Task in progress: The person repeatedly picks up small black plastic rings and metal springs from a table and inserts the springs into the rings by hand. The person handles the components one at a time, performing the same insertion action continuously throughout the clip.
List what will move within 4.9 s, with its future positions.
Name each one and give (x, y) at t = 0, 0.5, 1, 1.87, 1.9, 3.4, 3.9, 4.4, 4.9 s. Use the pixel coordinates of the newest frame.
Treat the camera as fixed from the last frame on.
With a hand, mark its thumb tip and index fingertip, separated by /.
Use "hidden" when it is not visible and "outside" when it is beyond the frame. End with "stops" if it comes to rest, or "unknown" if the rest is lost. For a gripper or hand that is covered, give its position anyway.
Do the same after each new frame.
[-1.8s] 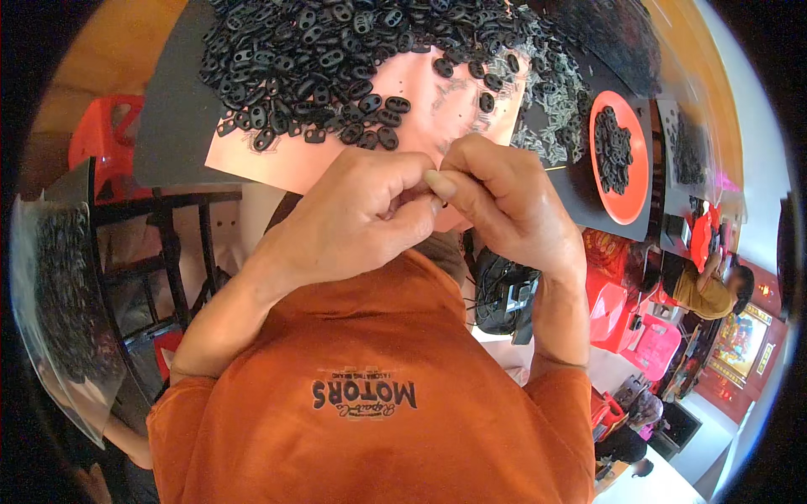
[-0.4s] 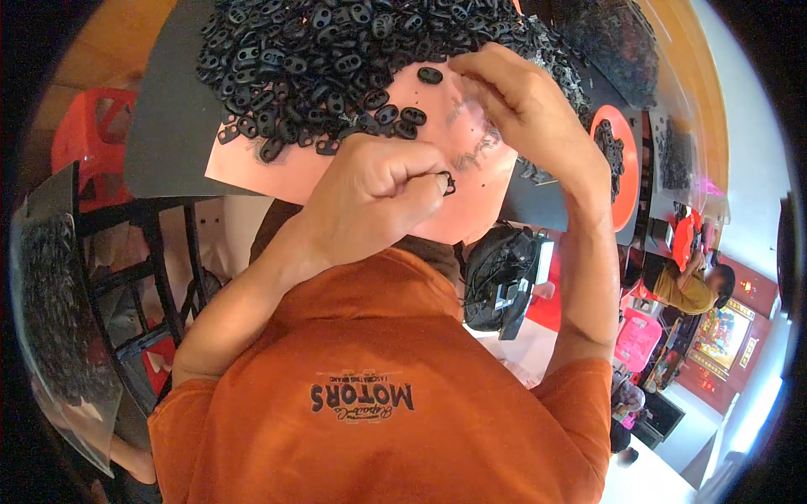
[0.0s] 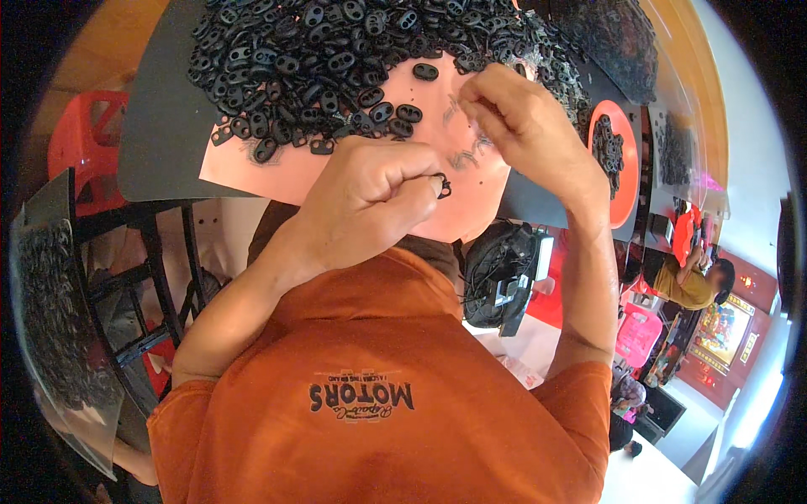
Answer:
black plastic ring insert: (443, 186) (441, 186) (440, 186) (442, 182) (443, 181) (441, 164) (437, 164) (436, 169) (434, 172)
left hand: (430, 183)/(412, 198) (427, 185)/(409, 201) (430, 189)/(401, 198) (427, 181)/(410, 195) (428, 181)/(410, 194) (430, 166)/(433, 174) (426, 167)/(433, 175) (427, 171)/(424, 187) (424, 172)/(421, 188)
right hand: (474, 104)/(476, 98) (477, 100)/(474, 88) (484, 94)/(478, 81) (465, 98)/(472, 90) (465, 97)/(472, 89) (455, 153)/(453, 159) (445, 149)/(448, 171) (457, 164)/(455, 162) (443, 170)/(447, 159)

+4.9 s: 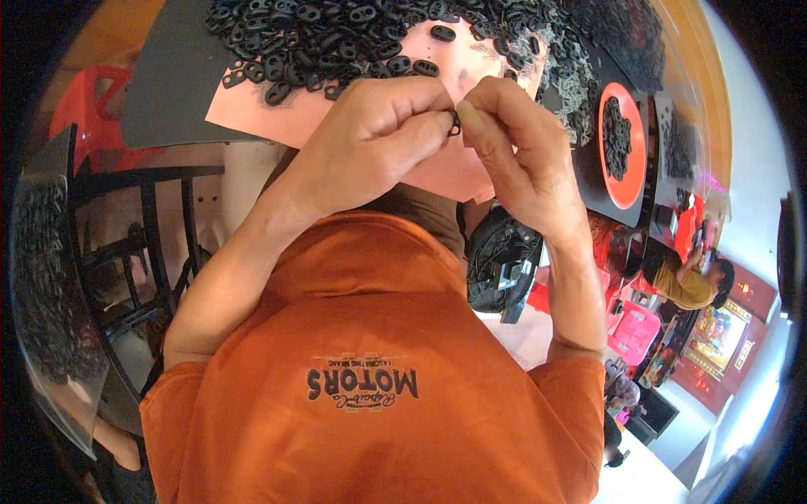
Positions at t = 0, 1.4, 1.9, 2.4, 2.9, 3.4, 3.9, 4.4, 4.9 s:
black plastic ring insert: (454, 123) (453, 121) (451, 135) (453, 132) (454, 133) (458, 129) (466, 133) stops
black oval plastic shell: (443, 33) (443, 33) (432, 59) (437, 56) (439, 61) (439, 81) (468, 117) (478, 118) (492, 98)
left hand: (444, 122)/(440, 140) (443, 123)/(438, 141) (441, 133)/(429, 150) (444, 133)/(434, 150) (443, 135)/(435, 149) (445, 128)/(450, 143) (456, 125)/(466, 149) (454, 126)/(460, 148) (453, 117)/(471, 136)
right hand: (464, 121)/(467, 112) (473, 72)/(465, 59) (457, 80)/(440, 49) (446, 62)/(451, 48) (442, 68)/(446, 50) (445, 83)/(435, 70) (468, 126)/(457, 134) (486, 108)/(465, 124) (497, 99)/(481, 92)

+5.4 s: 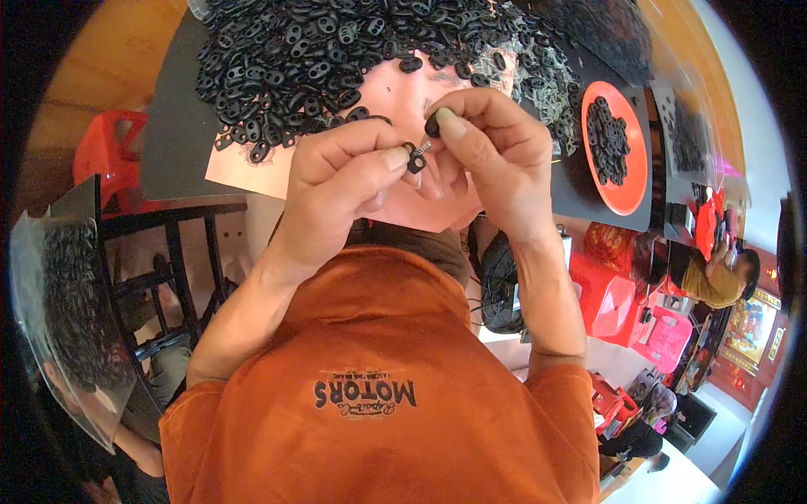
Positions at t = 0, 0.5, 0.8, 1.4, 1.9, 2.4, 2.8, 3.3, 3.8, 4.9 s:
black plastic ring insert: (414, 160) (414, 162) (419, 169) (420, 181) (421, 184) (408, 164) (419, 163) (424, 160) (415, 159) (418, 137)
small metal spring: (424, 147) (424, 152) (433, 158) (434, 176) (433, 176) (417, 151) (431, 153) (437, 152) (427, 151) (428, 131)
black oval plastic shell: (435, 125) (435, 159) (456, 156) (458, 164) (425, 159) (414, 147) (445, 141) (450, 142) (442, 140) (435, 146)
left hand: (392, 149)/(411, 163) (398, 157)/(412, 172) (403, 161)/(416, 179) (409, 172)/(410, 193) (406, 176)/(410, 193) (389, 159)/(406, 176) (403, 156)/(410, 181) (411, 154)/(407, 180) (402, 157)/(401, 177) (402, 141)/(413, 141)
right hand: (445, 120)/(432, 116) (431, 173)/(429, 177) (459, 149)/(447, 176) (465, 150)/(449, 175) (429, 153)/(412, 148) (421, 143)/(409, 143) (457, 125)/(448, 151) (456, 127)/(454, 152) (448, 129)/(445, 154) (438, 145)/(435, 139)

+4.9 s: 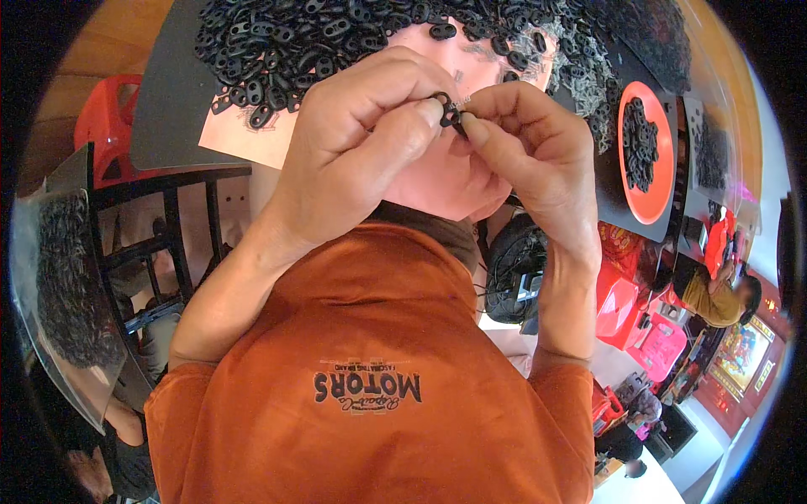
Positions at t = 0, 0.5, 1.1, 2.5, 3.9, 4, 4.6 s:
black plastic ring insert: (448, 112) (445, 114) (432, 123) (426, 149) (456, 136) (457, 137) (463, 167)
black oval plastic shell: (464, 125) (482, 100) (488, 117) (452, 141) (465, 134) (466, 136) (469, 164)
left hand: (428, 115)/(440, 116) (418, 114)/(451, 117) (410, 121)/(430, 135) (433, 146)/(414, 172) (436, 134)/(449, 158) (433, 137)/(448, 162) (452, 147)/(426, 186)
right hand: (467, 124)/(463, 117) (492, 99)/(477, 98) (494, 104)/(462, 87) (457, 132)/(436, 87) (442, 164)/(466, 116) (443, 167)/(465, 118) (440, 192)/(482, 154)

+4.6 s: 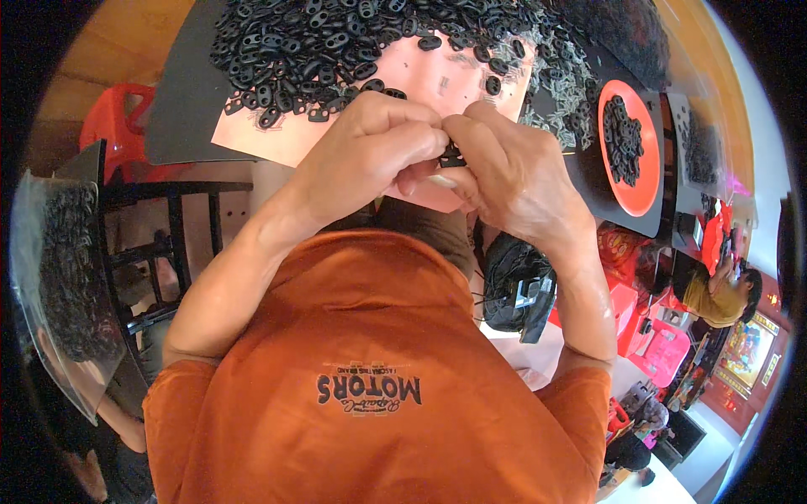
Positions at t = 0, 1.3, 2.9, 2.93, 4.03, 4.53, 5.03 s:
black oval plastic shell: (454, 155) hidden (453, 147) (448, 152) hidden (408, 76) (397, 63)
left hand: (437, 139)/(415, 175) (415, 155)/(372, 181) (449, 166)/(422, 151) (453, 170)/(428, 149) (446, 163)/(405, 168) (435, 186)/(387, 189) (439, 185)/(408, 190)
right hand: (430, 183)/(466, 146) (396, 190)/(437, 171) (464, 134)/(457, 170) (464, 137)/(456, 176) (490, 73)/(484, 49) (434, 93)/(421, 67) (436, 36)/(434, 15)

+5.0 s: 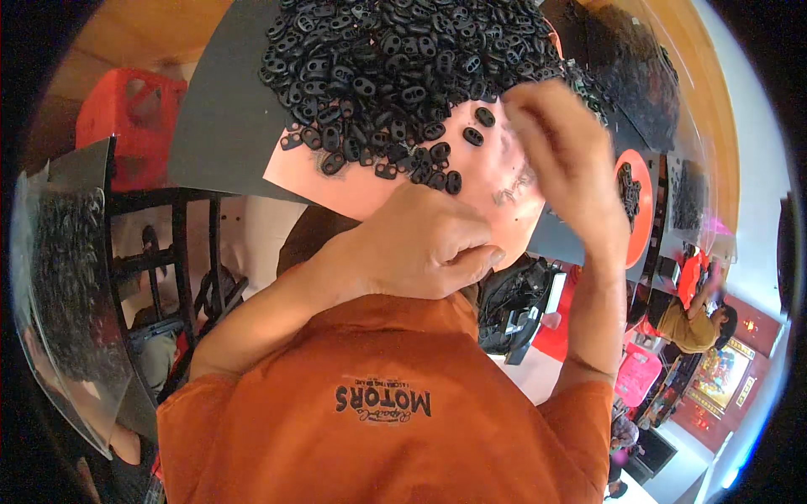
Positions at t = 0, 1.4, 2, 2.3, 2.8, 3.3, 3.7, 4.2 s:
black oval plastic shell: (473, 136) (490, 180) (480, 169) (475, 107) (463, 111) (463, 111) (463, 111) (465, 123)
left hand: (492, 255)/(461, 253) (493, 199)/(478, 209) (481, 179)/(473, 192) (477, 113)/(448, 110) (514, 255)/(484, 253) (497, 253)/(478, 251) (493, 253)/(474, 253) (501, 250)/(473, 251)
right hand: (514, 119)/(516, 97) (504, 206)/(508, 180) (536, 193)/(540, 168) (549, 194)/(547, 177) (526, 175)/(530, 157) (514, 155)/(517, 145) (512, 164)/(513, 151) (484, 136)/(483, 113)

